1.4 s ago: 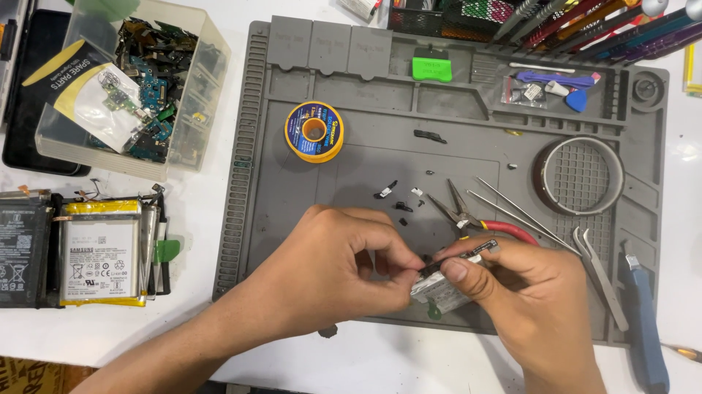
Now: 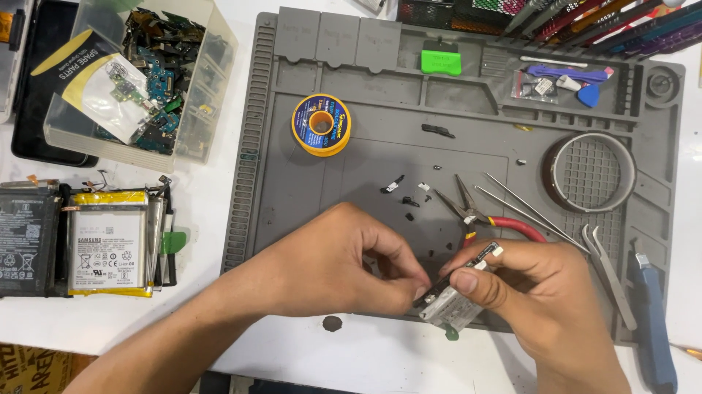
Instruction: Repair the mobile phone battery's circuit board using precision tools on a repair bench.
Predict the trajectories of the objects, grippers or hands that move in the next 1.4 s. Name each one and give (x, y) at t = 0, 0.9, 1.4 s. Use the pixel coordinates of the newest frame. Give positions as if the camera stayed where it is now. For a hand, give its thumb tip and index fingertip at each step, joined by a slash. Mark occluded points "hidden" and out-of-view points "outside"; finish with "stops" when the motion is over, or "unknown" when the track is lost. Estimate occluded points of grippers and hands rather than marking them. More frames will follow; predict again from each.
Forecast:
left hand: (414, 294)/(425, 302) (406, 286)/(399, 282) (405, 297)/(411, 295)
right hand: (453, 272)/(450, 292) (447, 268)/(440, 270) (453, 271)/(445, 274)

